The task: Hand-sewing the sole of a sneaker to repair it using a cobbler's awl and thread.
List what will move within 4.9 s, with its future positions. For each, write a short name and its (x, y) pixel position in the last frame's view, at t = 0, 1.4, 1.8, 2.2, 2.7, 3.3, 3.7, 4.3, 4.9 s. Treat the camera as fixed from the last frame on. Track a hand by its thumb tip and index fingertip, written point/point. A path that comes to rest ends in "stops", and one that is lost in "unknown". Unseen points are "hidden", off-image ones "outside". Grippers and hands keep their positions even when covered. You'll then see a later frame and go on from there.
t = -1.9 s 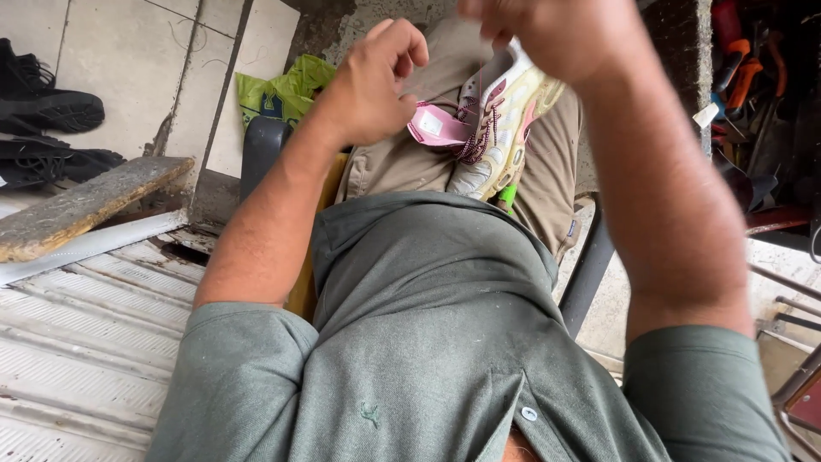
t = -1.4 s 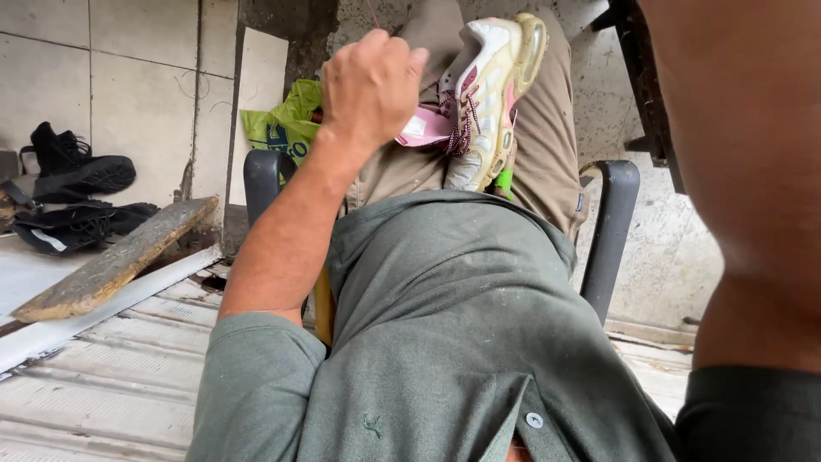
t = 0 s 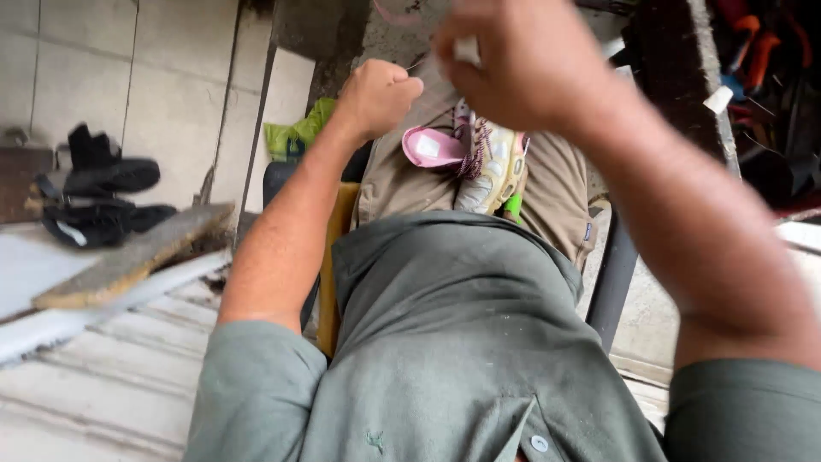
white, cream and pink sneaker: (491, 154) (491, 154) (491, 154) (491, 154) (491, 154) (513, 131) stops
awl with green and wood handle: (513, 208) hidden (529, 192) (669, 161) (617, 158) (567, 155) (652, 169) (578, 171) (597, 166)
pink thread: (413, 62) (418, 95) (419, 105) (368, 83) (481, 100) (614, 120) (692, 133) hidden hidden
left hand: (411, 90)/(387, 98) (385, 60)/(391, 76) (374, 69)/(379, 85) (252, 42)/(261, 40) (276, 69)/(270, 38) (488, 144)/(504, 140) (490, 150)/(502, 142) (490, 152)/(505, 146) (492, 159)/(501, 147)

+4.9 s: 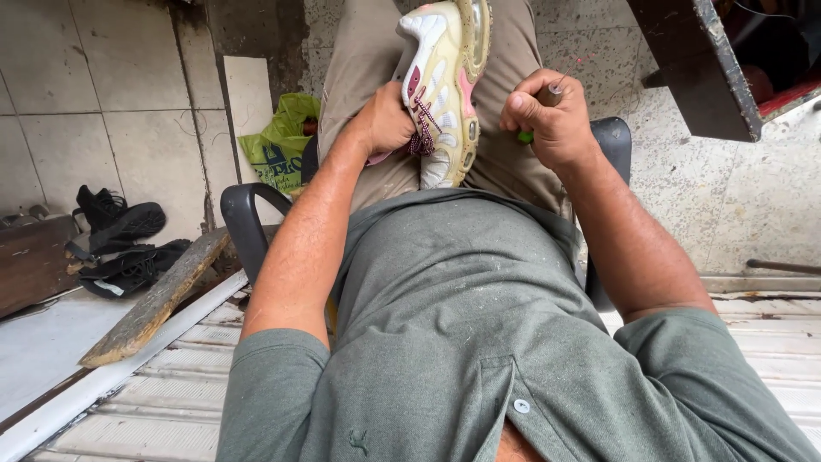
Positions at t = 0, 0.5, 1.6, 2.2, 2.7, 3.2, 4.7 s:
white, cream and pink sneaker: (445, 90) (443, 95) (447, 85) (422, 57) (419, 42) (432, 84) (430, 59)
awl with green and wood handle: (544, 103) (544, 100) (582, 110) (499, 180) stops
red-handled scissors: hidden hidden hidden outside outside outside (494, 76)
left hand: (434, 124)/(442, 108) (443, 124)/(445, 106) (233, 110)/(205, 99) (401, 74)/(382, 18) (417, 62)/(374, 50) (425, 118)/(414, 27) (411, 9)/(417, 11)
right hand: (508, 97)/(518, 108) (501, 96)/(514, 105) (532, 117)/(544, 104) (716, 97)/(732, 77) unknown

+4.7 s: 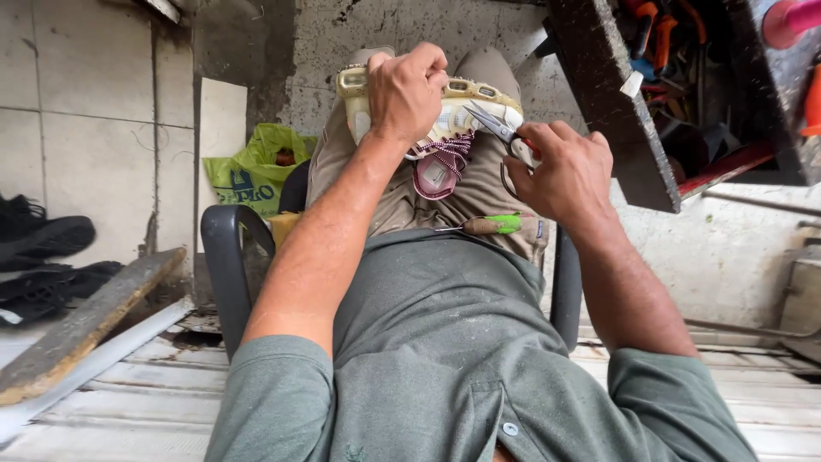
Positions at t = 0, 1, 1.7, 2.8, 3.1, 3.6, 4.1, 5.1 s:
white, cream and pink sneaker: (449, 113) (449, 111) (426, 102) (404, 117) (405, 116) (404, 119) (400, 119) (394, 142)
red-handled scissors: (507, 135) (478, 105) (517, 95) (488, 152) (490, 154) (487, 155) (482, 153) (479, 157)
left hand: (433, 70)/(441, 73) (437, 73)/(426, 61) (401, 135)/(379, 72) (413, 143)/(411, 147) (417, 136)/(413, 146) (419, 139)/(412, 154) (413, 149)/(403, 161) (405, 161)/(393, 162)
right hand: (505, 159)/(520, 134) (492, 119)/(490, 102) (496, 107)/(519, 86) (470, 158)/(487, 137) (473, 159)/(494, 134) (474, 161)/(493, 136) (472, 161)/(485, 137) (491, 172)/(486, 154)

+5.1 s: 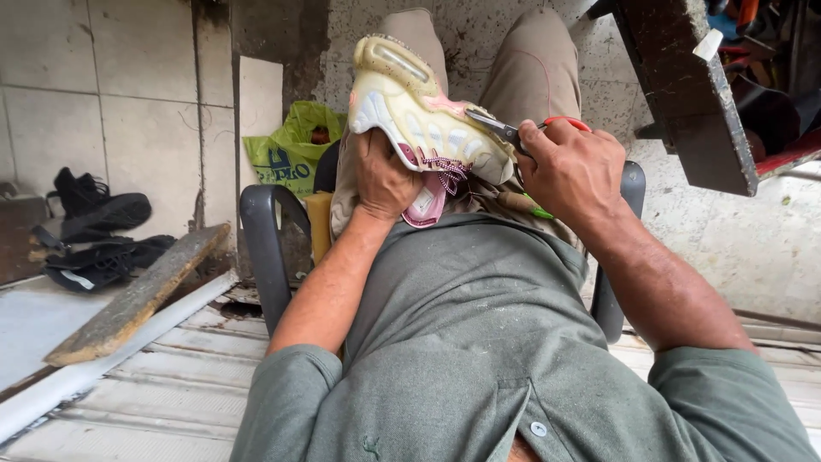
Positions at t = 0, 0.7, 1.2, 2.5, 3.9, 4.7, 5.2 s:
white, cream and pink sneaker: (423, 118) (446, 93) (468, 93) (481, 94) (489, 74) outside outside
red-handled scissors: (516, 133) (519, 120) (549, 84) (600, 79) hidden outside outside
left hand: (435, 138)/(423, 140) (430, 98)/(415, 111) (454, 85)/(442, 91) (465, 70)/(456, 72) (451, 55)/(453, 28) (457, 92)/outside outside
right hand: (529, 149)/(524, 130) (507, 140)/(521, 119) (532, 106)/(536, 72) (588, 110)/(608, 66) outside outside outside

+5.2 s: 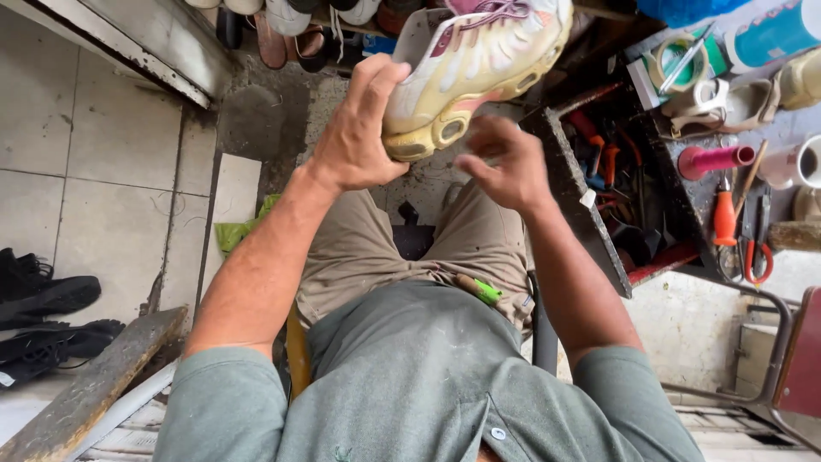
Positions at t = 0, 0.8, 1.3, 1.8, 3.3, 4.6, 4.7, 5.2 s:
white, cream and pink sneaker: (472, 67) outside outside outside (234, 13) (307, 62) (308, 74) (359, 88)
left hand: (415, 154)/(403, 71) outside unknown
right hand: (459, 158)/(474, 111) (521, 194)/(525, 175) (558, 257)/(566, 241) (539, 250)/(541, 237) (424, 182)/(386, 102) (424, 123)/(371, 73) (429, 111)/(391, 43) (402, 77)/(392, 39)

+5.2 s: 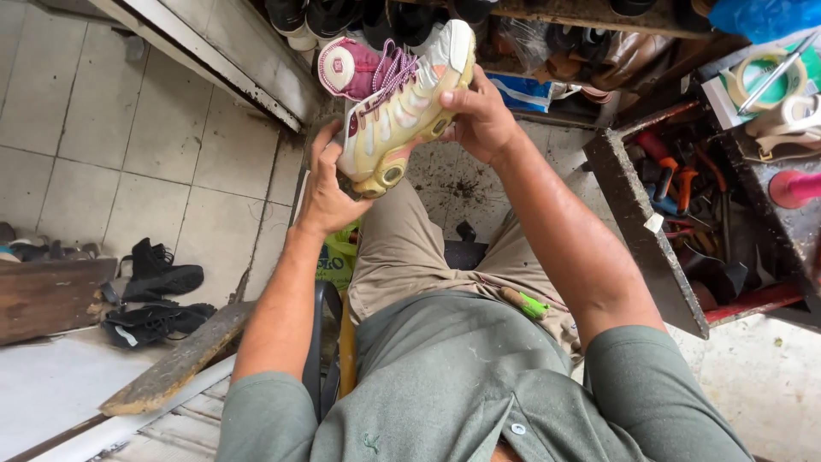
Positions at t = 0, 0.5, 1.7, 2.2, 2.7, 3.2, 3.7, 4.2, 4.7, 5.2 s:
white, cream and pink sneaker: (404, 109) (432, 103) (417, 96) (388, 96) (405, 56) (423, 57) (427, 101) (440, 171) (438, 194) (468, 183)
left hand: (383, 187)/(345, 144) (446, 161)/(414, 105) (375, 155)/(360, 127) (323, 166)/(312, 131) (326, 100)/(296, 45) (385, 84)/(324, 63) (482, 161)/(440, 94) (450, 179)/(444, 150) (447, 201)/(438, 180) (468, 204)/(465, 184)
right hand: (438, 98)/(436, 68) (418, 151)/(468, 95) (456, 185)/(437, 131) (481, 148)/(468, 81) (487, 74)/(484, 43) (445, 120)/(495, 65) (444, 148)/(477, 120) (483, 172)/(478, 146) (467, 193)/(470, 176) (502, 197)/(502, 167)

